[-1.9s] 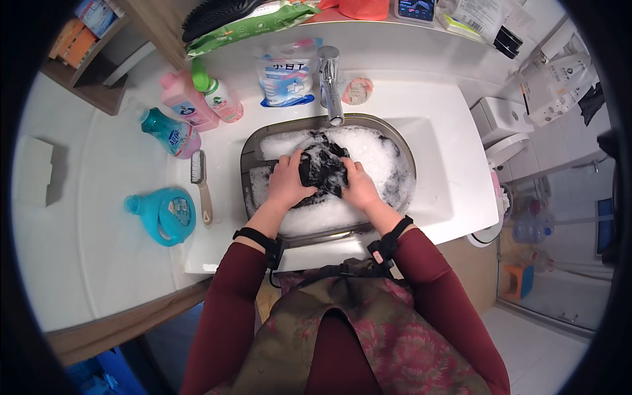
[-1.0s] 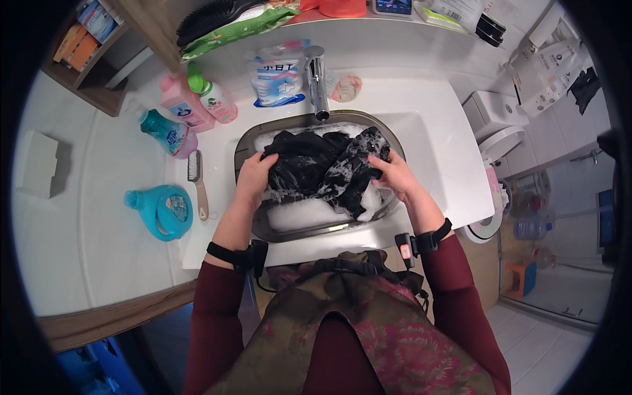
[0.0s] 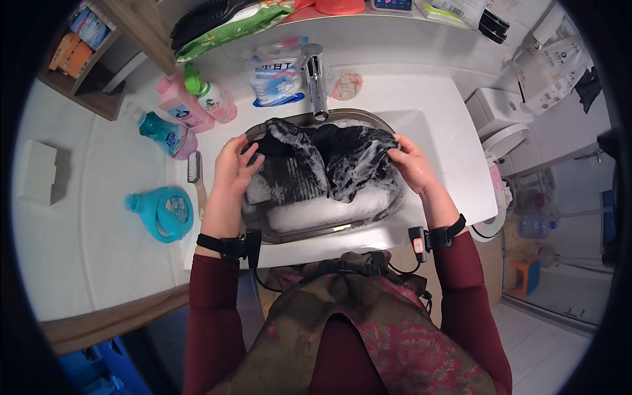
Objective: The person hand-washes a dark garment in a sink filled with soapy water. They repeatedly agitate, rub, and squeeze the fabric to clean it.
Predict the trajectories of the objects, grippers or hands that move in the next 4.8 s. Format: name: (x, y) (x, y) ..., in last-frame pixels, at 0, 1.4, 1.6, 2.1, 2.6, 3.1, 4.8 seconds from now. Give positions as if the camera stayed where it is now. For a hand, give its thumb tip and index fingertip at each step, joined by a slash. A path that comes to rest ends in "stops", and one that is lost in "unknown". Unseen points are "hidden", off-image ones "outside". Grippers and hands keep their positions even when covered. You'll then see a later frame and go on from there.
black garment: (326, 156) (318, 164) (333, 162) (335, 142) (332, 143) (342, 99) (326, 164)
left hand: (244, 137)/(243, 135) (319, 119)/(327, 120) (322, 131)/(318, 118) (337, 181)/(333, 183) (254, 108)/(258, 107) (210, 51)/(225, 37) (261, 110)/(274, 126)
right hand: (386, 153)/(382, 142) (330, 177)/(331, 138) (360, 153)/(358, 148) (376, 119)/(369, 117) (386, 135)/(387, 130) (446, 38)/(422, 23) (370, 158)/(369, 132)

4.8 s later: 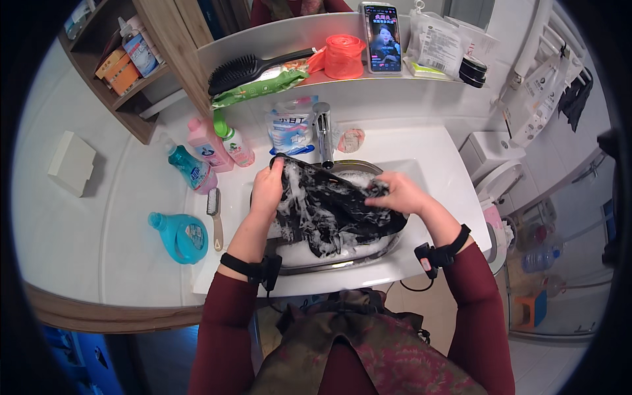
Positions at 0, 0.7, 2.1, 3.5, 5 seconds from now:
black garment: (331, 205) (335, 206) (323, 211) (357, 208) (382, 192)
left hand: (278, 157)/(288, 172) (308, 182)/(328, 185) (310, 192)/(322, 189) (339, 195)/(352, 190) (341, 196)/(332, 204)
right hand: (368, 200)/(367, 178) (326, 193)/(335, 180) (333, 197)/(335, 189) (340, 196)/(344, 175) (440, 201)/(428, 203)

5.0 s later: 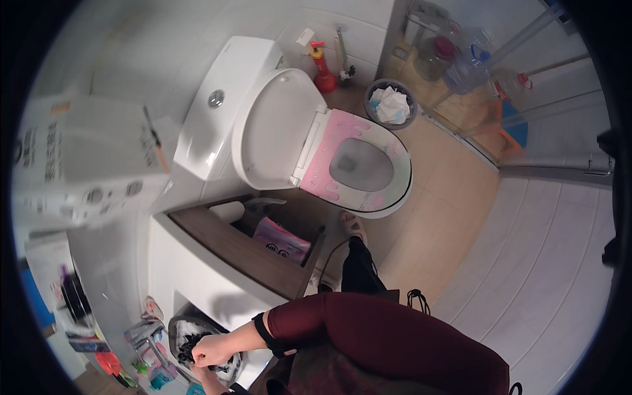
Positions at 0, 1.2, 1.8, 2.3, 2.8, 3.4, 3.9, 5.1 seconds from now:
black garment: (192, 347) (190, 347) (190, 380) (199, 365) (198, 359) (200, 360) (195, 370) (194, 369)
left hand: (191, 348)/(196, 348) (189, 333)/(194, 333) (180, 387)/(177, 378) (197, 366)/(188, 359) (188, 353)/(188, 346) (183, 348)/(183, 345) (180, 373)/(177, 363) (188, 361)/(187, 355)
right hand: (200, 366)/(200, 365) (192, 372)/(195, 370) (213, 386)/(179, 365) (196, 366)/(173, 361) (181, 370)/(174, 358) (197, 372)/(183, 363) (195, 373)/(186, 360) (186, 376)/(181, 373)

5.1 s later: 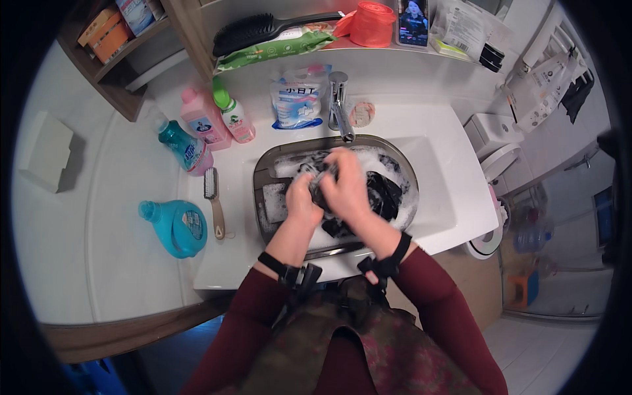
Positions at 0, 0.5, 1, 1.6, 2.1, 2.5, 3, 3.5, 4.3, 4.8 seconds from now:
black garment: (324, 188) (331, 190) (331, 182) (319, 189) (331, 188) (327, 182) (310, 191) (322, 192) (321, 189) (321, 196)
left hand: (309, 176)/(315, 172) (309, 175)/(315, 174) (320, 178)/(305, 160) (294, 178)/(305, 168) (286, 171)/(299, 165) (276, 164)/(299, 154) (288, 171)/(299, 169) (291, 174)/(301, 167) (297, 173)/(312, 167) (305, 185)/(313, 179)
right hand: (321, 176)/(325, 166) (310, 183)/(317, 169) (333, 160)/(333, 150) (305, 179)/(309, 157) (290, 186)/(296, 169) (290, 170)/(293, 148) (307, 220)/(315, 165) (305, 204)/(307, 175) (308, 197)/(311, 174) (320, 179)/(327, 170)

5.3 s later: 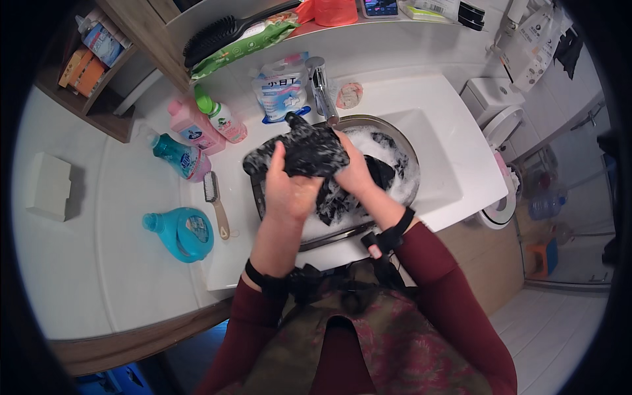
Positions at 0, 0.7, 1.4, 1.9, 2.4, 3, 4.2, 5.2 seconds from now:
black garment: (311, 158) (302, 181) (317, 182) (296, 165) (292, 154) (277, 161) (317, 175) (320, 185)
left hand: (277, 144)/(300, 134) (279, 162)/(288, 156) (297, 163)/(307, 160) (253, 145)/(270, 131) (221, 150)/(233, 133) (212, 158)/(226, 136) (263, 170)/(265, 161) (303, 164)/(310, 156)
right hand: (320, 161)/(332, 132) (304, 180)/(293, 153) (308, 164)/(313, 155) (325, 208)/(340, 150) (358, 157)/(361, 134) (349, 184)/(348, 154) (383, 138)/(377, 126) (305, 168)/(315, 151)

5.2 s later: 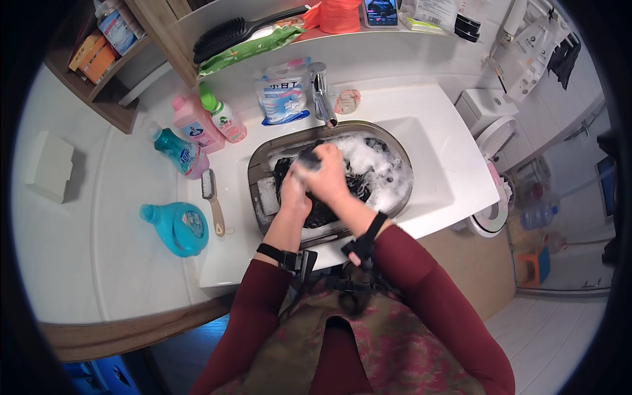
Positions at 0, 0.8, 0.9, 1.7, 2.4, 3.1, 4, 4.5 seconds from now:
left hand: (300, 165)/(307, 158) (292, 167)/(303, 165) (296, 168)/(307, 165) (285, 163)/(293, 167) (282, 172)/(285, 179) (289, 193)/(300, 180) (306, 172)/(308, 163) (305, 161)/(311, 164)
right hand: (302, 169)/(312, 152) (302, 158)/(307, 152) (306, 150)/(314, 148) (365, 149)/(361, 148) (381, 147)/(384, 153) (340, 202)/(343, 152) (307, 160)/(313, 153) (302, 161)/(312, 151)

